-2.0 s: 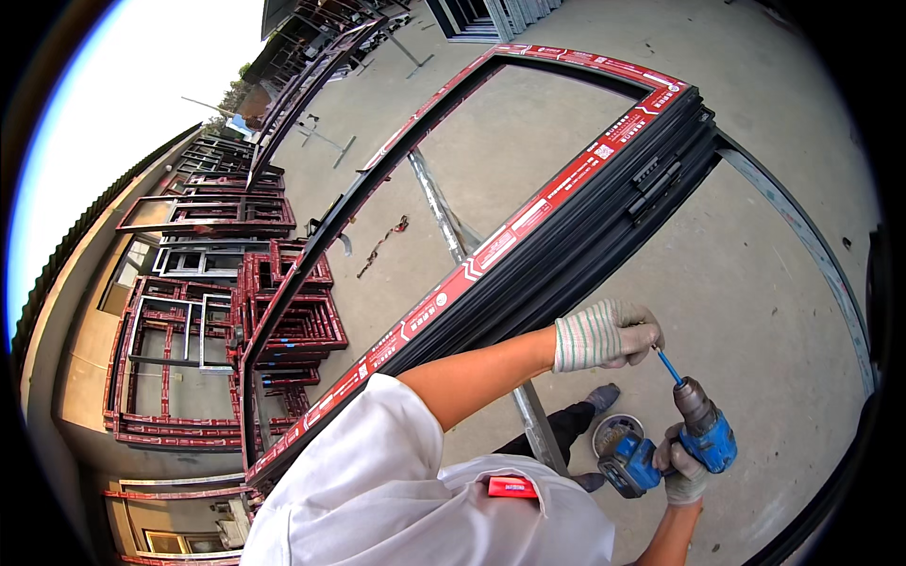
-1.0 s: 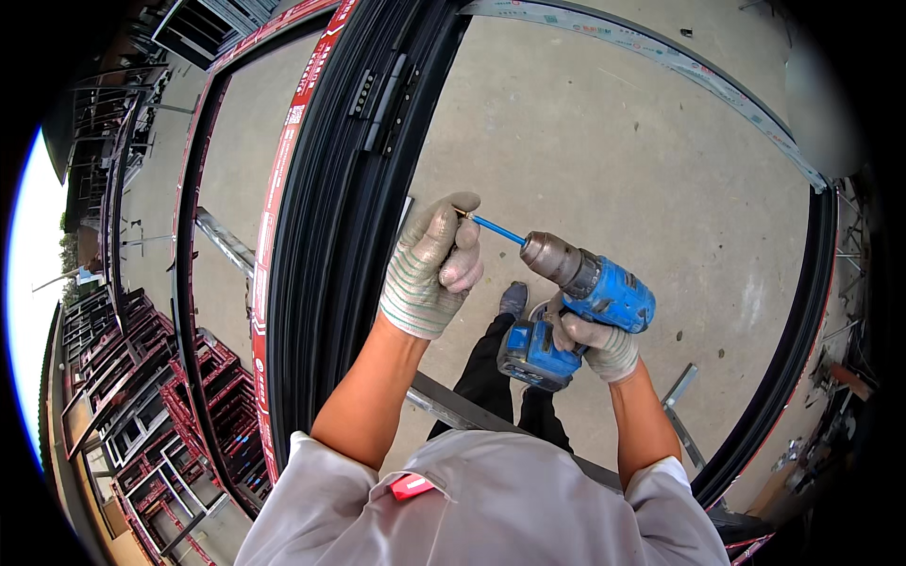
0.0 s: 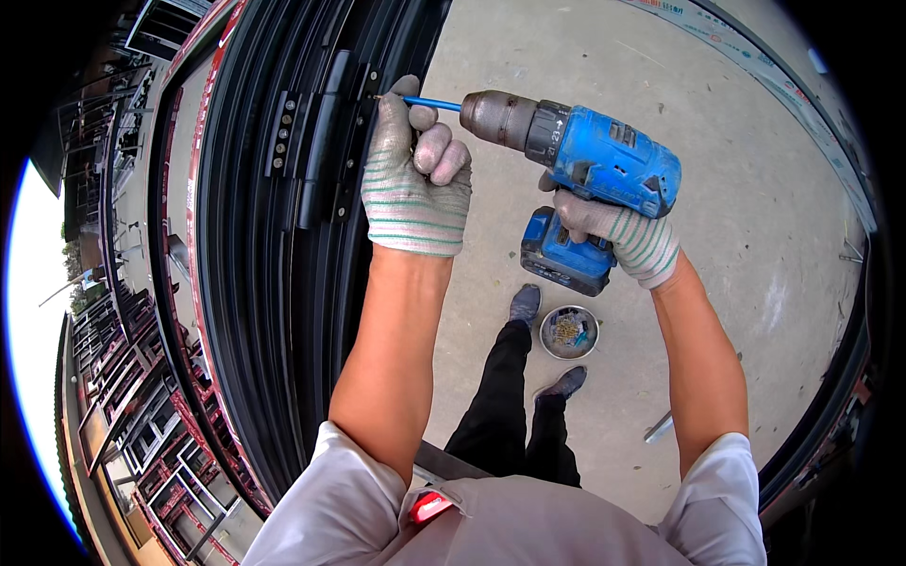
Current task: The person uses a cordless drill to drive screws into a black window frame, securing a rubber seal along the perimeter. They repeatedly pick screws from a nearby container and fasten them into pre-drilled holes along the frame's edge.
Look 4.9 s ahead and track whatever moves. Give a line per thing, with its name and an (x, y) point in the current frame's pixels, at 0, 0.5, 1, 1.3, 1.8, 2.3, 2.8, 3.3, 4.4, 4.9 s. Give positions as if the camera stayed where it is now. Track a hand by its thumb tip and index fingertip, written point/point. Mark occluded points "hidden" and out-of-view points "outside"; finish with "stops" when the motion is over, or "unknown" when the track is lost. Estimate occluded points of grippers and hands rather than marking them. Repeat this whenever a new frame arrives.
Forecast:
blue cordless drill: (587, 153) (570, 130) (566, 130) (564, 133) (586, 137) (587, 136) (585, 136) (585, 141) (570, 137) (566, 143)
left hand: (380, 100)/(411, 82) (366, 101)/(398, 82) (294, 209)/(343, 190) (105, 187)/(135, 157) (130, 125)/(167, 96) (130, 119)/(164, 91) (131, 115)/(166, 85) stops
right hand: (553, 205)/(550, 176) (542, 182)/(538, 156) (535, 180)/(533, 157) (527, 180)/(524, 163) (539, 178)/(537, 171) (541, 177)/(542, 165) (539, 176)/(539, 164) (533, 183)/(536, 166) (519, 182)/(520, 166) (542, 182)/(537, 158)

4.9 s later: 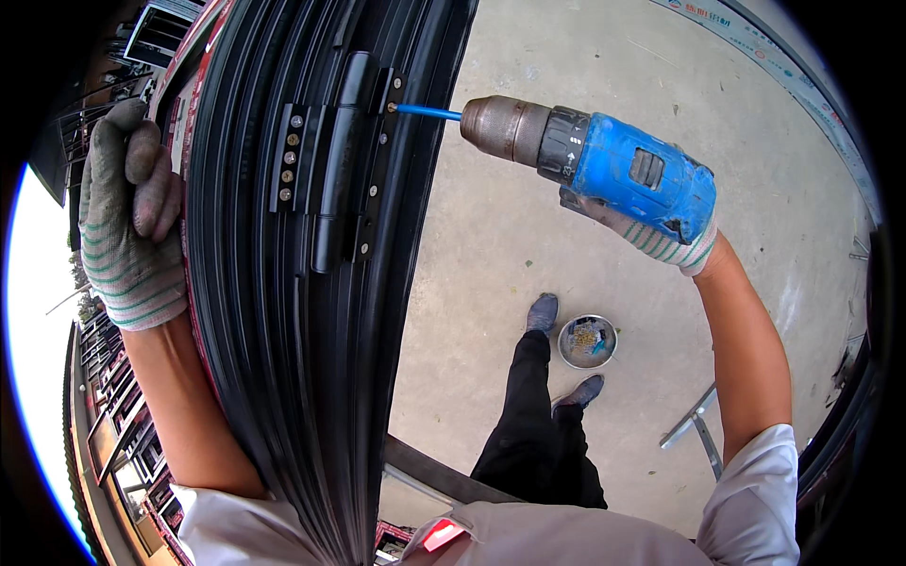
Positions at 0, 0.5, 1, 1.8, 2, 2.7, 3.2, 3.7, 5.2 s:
blue cordless drill: (612, 164) (699, 252) (687, 406) (655, 472) (647, 479) (635, 478) (604, 502) (621, 457) (602, 297)
handful of brass screws: hidden hidden hidden (419, 498) (418, 494) (433, 488) (446, 459) (458, 428) hidden
brass screw: hidden hidden hidden (444, 487) (441, 490) (438, 483) (451, 454) (465, 389) hidden
left hand: (100, 147)/(142, 103) (109, 141)/(176, 133) (347, 397)/(426, 424) (370, 457)/(450, 484) (373, 458)/(448, 480) (387, 463)/(463, 462) (421, 424)/(474, 437) (431, 379)/(486, 394) (394, 221)/(445, 208)
right hand: (584, 207)/(579, 179) (668, 277)/(668, 257) (644, 418)/(651, 397) (604, 492)/(618, 462) (601, 500)/(615, 468) (595, 498)/(605, 472) (586, 501)/(593, 470) (592, 465)/(593, 440) (563, 335)/(562, 303)

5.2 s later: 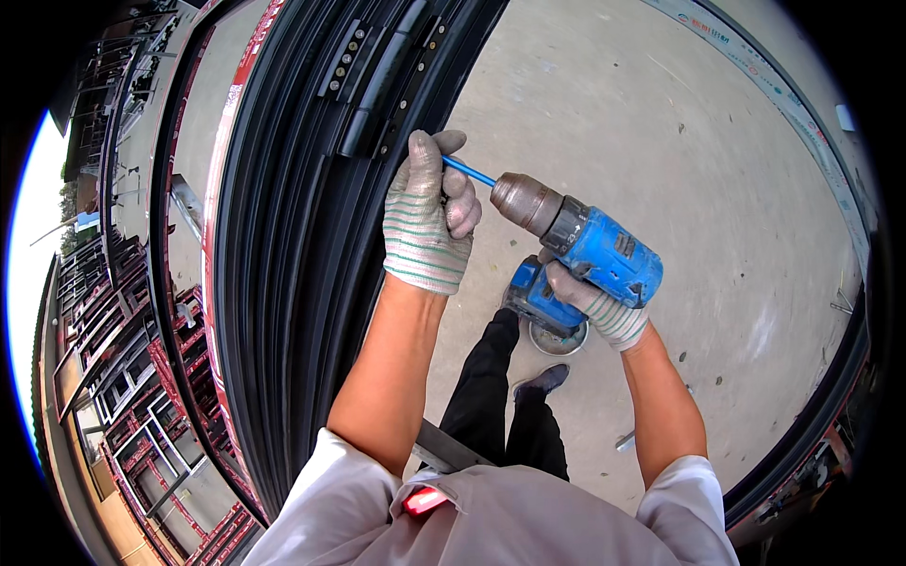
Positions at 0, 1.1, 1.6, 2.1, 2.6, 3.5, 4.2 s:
blue cordless drill: (587, 246) (587, 213) (585, 214) (593, 220) (599, 224) (594, 224) (589, 223)
left hand: (415, 136)/(459, 139) (392, 208)/(439, 219) (143, 166)/(175, 165) (143, 149)/(182, 144) stops
right hand: (548, 276)/(550, 248) (552, 247)/(557, 225) (550, 247)/(552, 228) (559, 249)/(557, 230) (571, 255)/(572, 222) (572, 254)/(569, 212) (564, 250)/(561, 217)

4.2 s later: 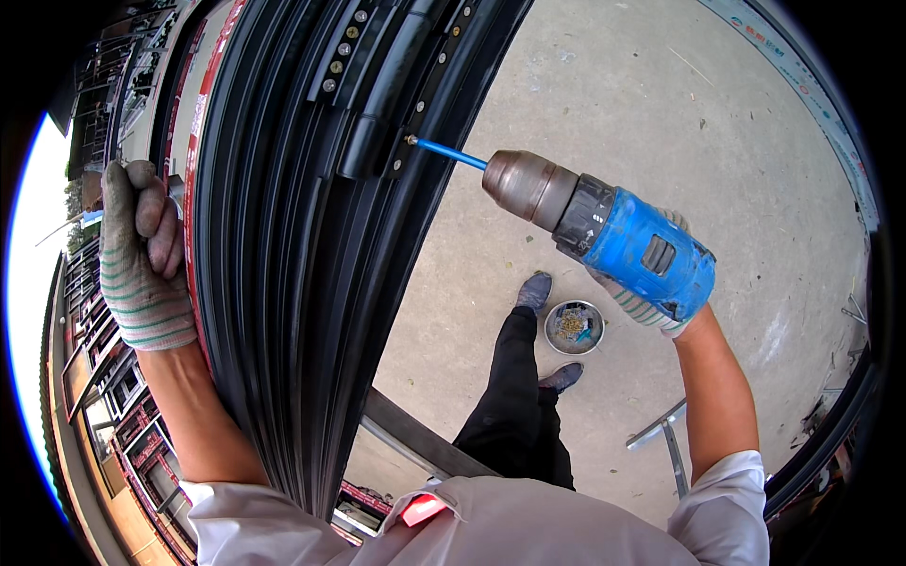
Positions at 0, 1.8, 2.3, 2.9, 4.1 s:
blue cordless drill: (620, 238) (597, 518) outside outside outside
handful of brass screws: hidden (386, 538) outside outside (330, 554)
left hand: (112, 178)/(146, 168) (360, 528)/(390, 533) outside (327, 560)/outside (309, 547)/(334, 551)
right hand: (592, 266)/(590, 230) (574, 528)/(588, 511) outside/(507, 564) outside outside

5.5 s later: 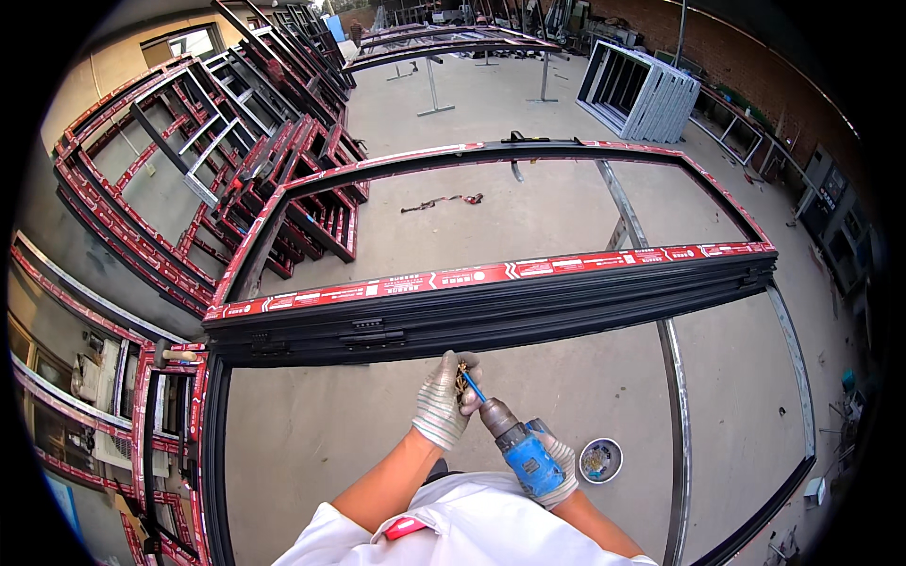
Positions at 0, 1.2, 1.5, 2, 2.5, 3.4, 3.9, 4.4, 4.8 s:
blue cordless drill: (524, 450) (430, 441) (429, 445) (421, 441) (417, 437) (418, 445) stops
handful of brass screws: (462, 379) (407, 368) (407, 368) (400, 368) (399, 369) (335, 343) hidden hidden hidden
brass screw: (462, 368) (411, 352) (413, 353) (405, 353) (404, 351) (410, 360) stops
left hand: (446, 352)/(471, 361) (403, 347)/(415, 356) (404, 347)/(415, 356) (398, 347)/(408, 356) (396, 350)/(406, 358) (333, 316)/(345, 329) (315, 251)/(326, 258) (308, 247)/(319, 253) (318, 250)/(328, 257)
right hand: (516, 448)/(519, 442) (431, 440)/(428, 430) (421, 445)/(426, 432) (417, 432)/(421, 430) (417, 426)/(421, 427) (421, 430)/(419, 431) (417, 431)/(416, 429) (407, 442)/(416, 433) (409, 443)/(417, 434)

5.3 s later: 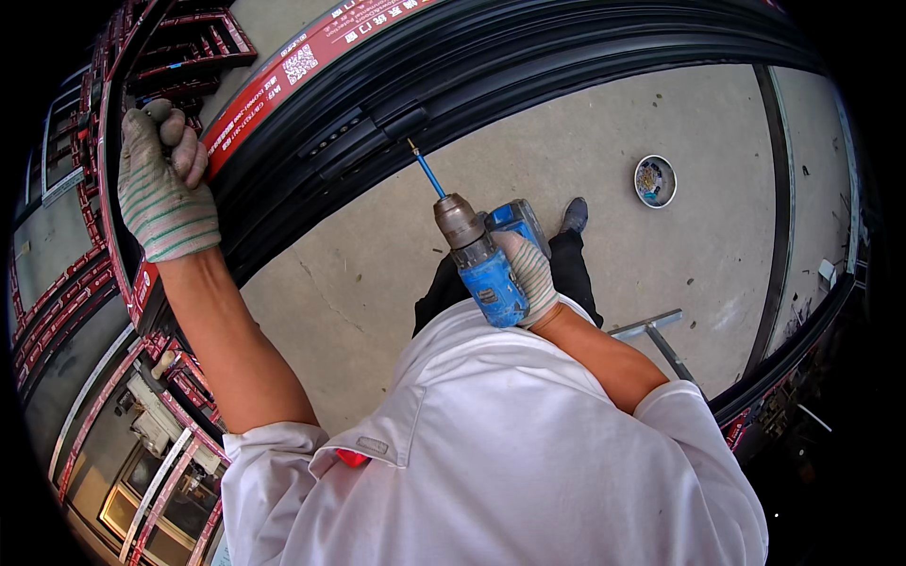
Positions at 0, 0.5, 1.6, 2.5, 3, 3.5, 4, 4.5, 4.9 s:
blue cordless drill: (484, 269) (481, 268) (482, 258) (548, 302) (488, 332) (409, 370) (427, 354) (443, 357) (451, 345)
handful of brass screws: hidden hidden hidden (377, 297) (354, 302) (292, 329) (302, 320) (320, 296) (333, 286)
left hand: (133, 114)/(163, 103) (135, 115)/(166, 102) (128, 122)/(163, 105) (341, 268)/(378, 272) (323, 276)/(370, 273) (271, 309)/(303, 306) (280, 298)/(314, 291) (296, 257)/(322, 257) (314, 247)/(339, 245)
right hand: (475, 268)/(478, 248) (477, 269)/(483, 242) (478, 262)/(481, 235) (539, 305)/(531, 286) (483, 345)/(471, 324) (409, 358)/(394, 348) (432, 329)/(409, 332) (451, 337)/(432, 332) (447, 349)/(437, 324)

